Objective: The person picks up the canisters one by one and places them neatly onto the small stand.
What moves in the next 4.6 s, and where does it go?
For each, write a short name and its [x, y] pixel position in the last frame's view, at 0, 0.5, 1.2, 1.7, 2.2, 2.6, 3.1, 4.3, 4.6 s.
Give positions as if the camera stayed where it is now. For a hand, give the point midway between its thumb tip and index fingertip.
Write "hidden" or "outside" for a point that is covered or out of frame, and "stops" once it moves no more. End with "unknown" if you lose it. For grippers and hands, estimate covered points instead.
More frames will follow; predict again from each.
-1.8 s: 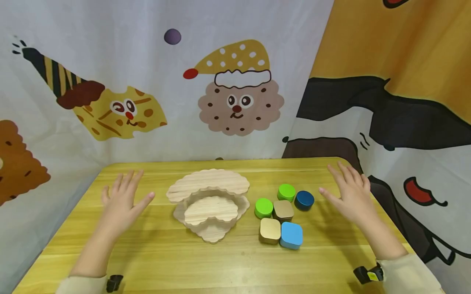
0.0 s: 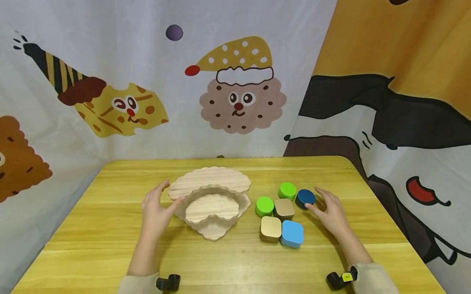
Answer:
dark blue round canister: [305, 198] [305, 198] [306, 199] [307, 199] [306, 195] [306, 189] [292, 180] [224, 174] [212, 174]
right hand: [313, 197] [311, 200] [310, 201] [312, 201] [310, 198] [312, 192] [297, 184] [226, 176] [213, 175]

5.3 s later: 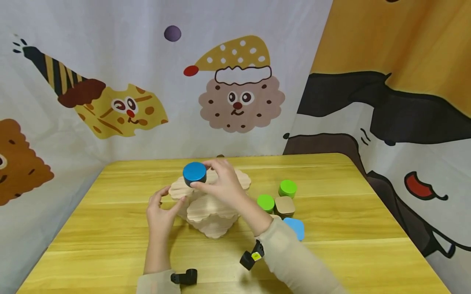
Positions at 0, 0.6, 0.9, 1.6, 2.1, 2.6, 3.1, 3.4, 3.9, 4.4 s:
dark blue round canister: [195, 175] [180, 182] stops
right hand: [196, 176] [181, 182] [179, 183] [179, 184] [187, 181] [220, 193] [252, 207] [268, 213] [286, 223] [295, 229]

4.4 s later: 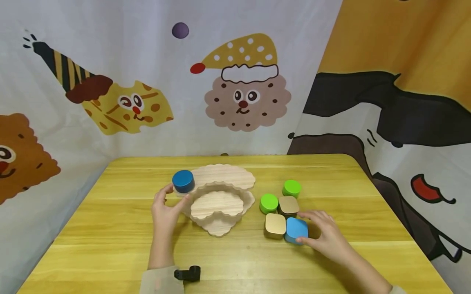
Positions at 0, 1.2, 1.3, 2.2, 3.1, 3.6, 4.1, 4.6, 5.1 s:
light blue square canister: [297, 230] [301, 229] [302, 229] [290, 213] [255, 186] [237, 175] [223, 173] [211, 171] [208, 170]
right hand: [299, 229] [301, 230] [302, 230] [291, 213] [255, 185] [237, 174] [222, 171] [211, 168] [207, 168]

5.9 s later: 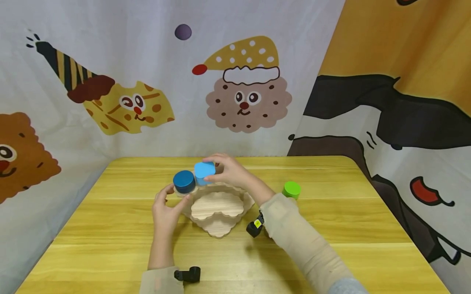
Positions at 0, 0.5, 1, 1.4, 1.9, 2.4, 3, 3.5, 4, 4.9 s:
green round canister: [291, 190] [291, 190] [291, 190] [291, 190] [291, 190] [291, 190] [291, 190] [292, 188] [293, 188] [289, 176]
right hand: [204, 171] [214, 164] [240, 165] [264, 170] [286, 175] [294, 181] [295, 186] [295, 188] [295, 187] [291, 176]

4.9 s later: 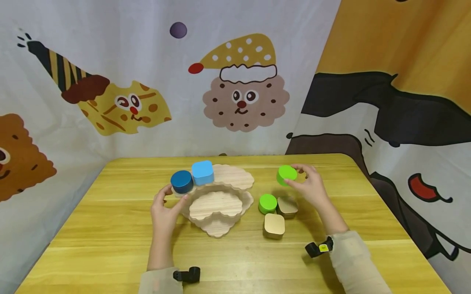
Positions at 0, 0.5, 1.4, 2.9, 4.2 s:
green round canister: [287, 176] [276, 170] [248, 167] [223, 169] [224, 170]
right hand: [290, 175] [278, 168] [250, 165] [224, 167] [260, 178]

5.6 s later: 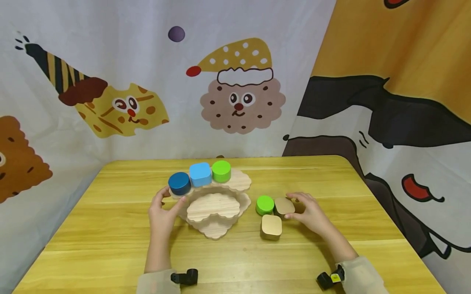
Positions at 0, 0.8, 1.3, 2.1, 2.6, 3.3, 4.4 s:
gold square canister: [284, 207] [284, 207] [288, 205] [279, 193] [267, 183] [249, 173] [240, 174]
right hand: [287, 206] [286, 207] [291, 205] [283, 193] [271, 183] [252, 173] [242, 172]

